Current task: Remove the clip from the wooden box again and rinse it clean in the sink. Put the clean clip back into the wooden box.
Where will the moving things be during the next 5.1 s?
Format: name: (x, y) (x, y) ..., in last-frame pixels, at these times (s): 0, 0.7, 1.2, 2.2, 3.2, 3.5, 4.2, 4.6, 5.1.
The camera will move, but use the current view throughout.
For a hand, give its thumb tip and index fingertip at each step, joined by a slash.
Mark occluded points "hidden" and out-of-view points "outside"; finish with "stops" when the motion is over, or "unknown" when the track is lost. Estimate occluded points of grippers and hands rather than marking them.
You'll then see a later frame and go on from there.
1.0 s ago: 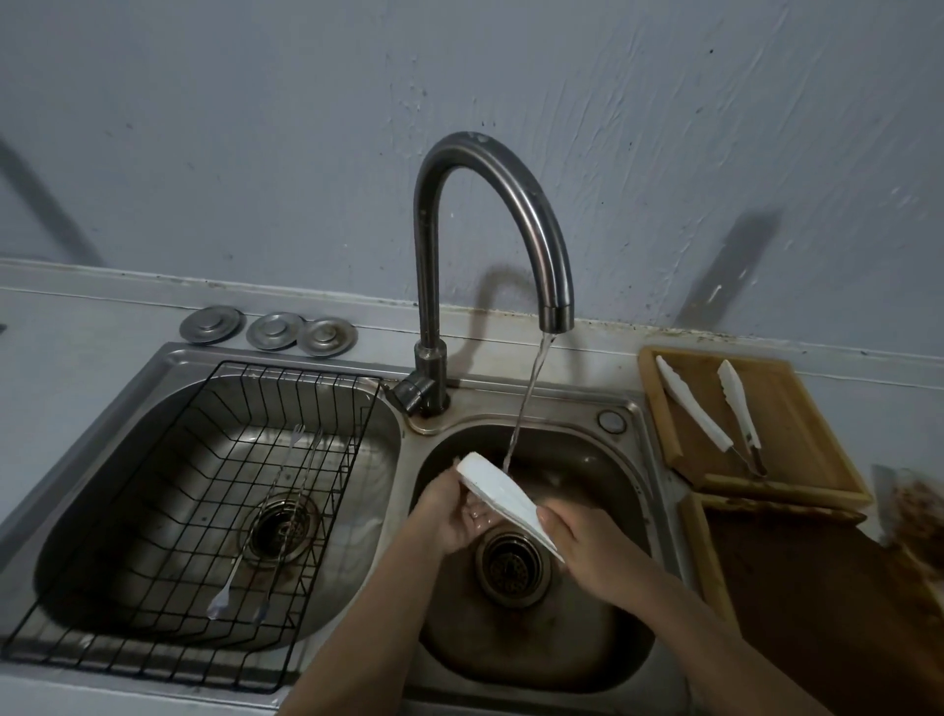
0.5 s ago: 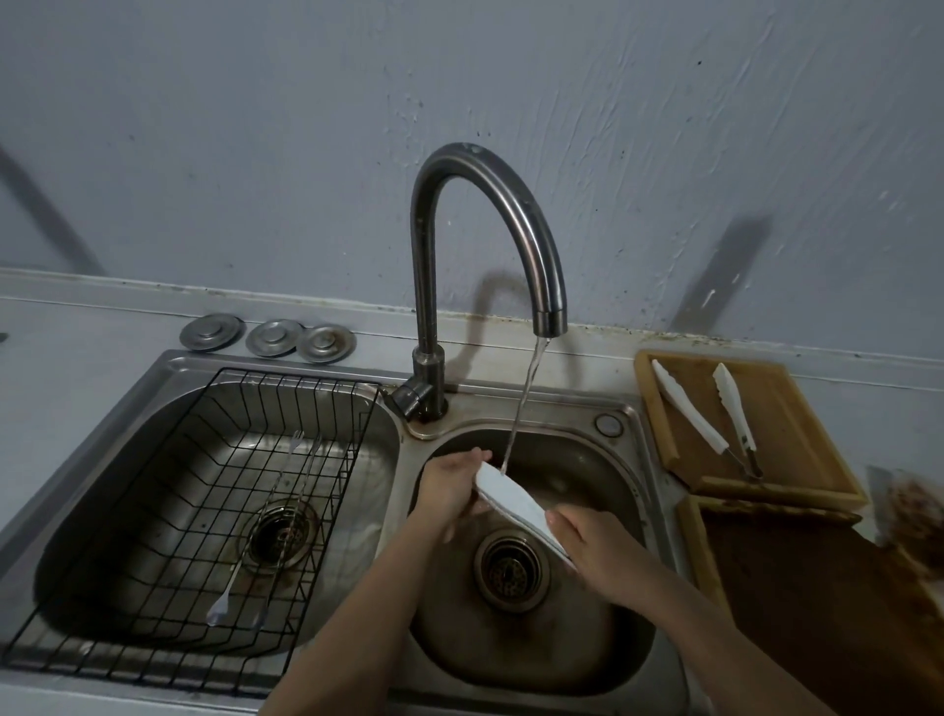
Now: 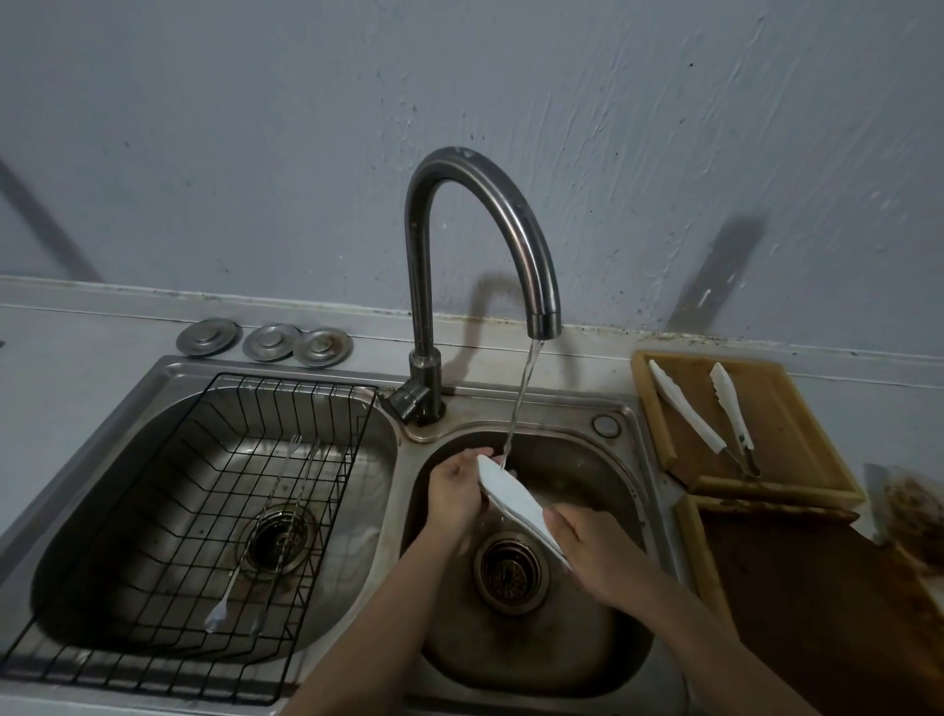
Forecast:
white plastic tongs (clip): (522, 508) (513, 495) (543, 482) (534, 494) (519, 471) (512, 465) (537, 455) (523, 453) (538, 547)
left hand: (477, 454)/(496, 455) (457, 430)/(482, 427) (502, 466)/(493, 432) (487, 441)/(506, 436) (452, 433)/(465, 457) (441, 447)/(460, 462) (399, 413)/(364, 417) (397, 386)/(383, 387) (403, 393)/(383, 388)
right hand: (542, 506)/(552, 546) (527, 492)/(527, 529) (535, 513)/(577, 440) (557, 530)/(557, 495) (535, 436)/(566, 472) (532, 415)/(563, 460) (539, 486)/(542, 485) (520, 492)/(545, 476) (544, 550)/(570, 545)

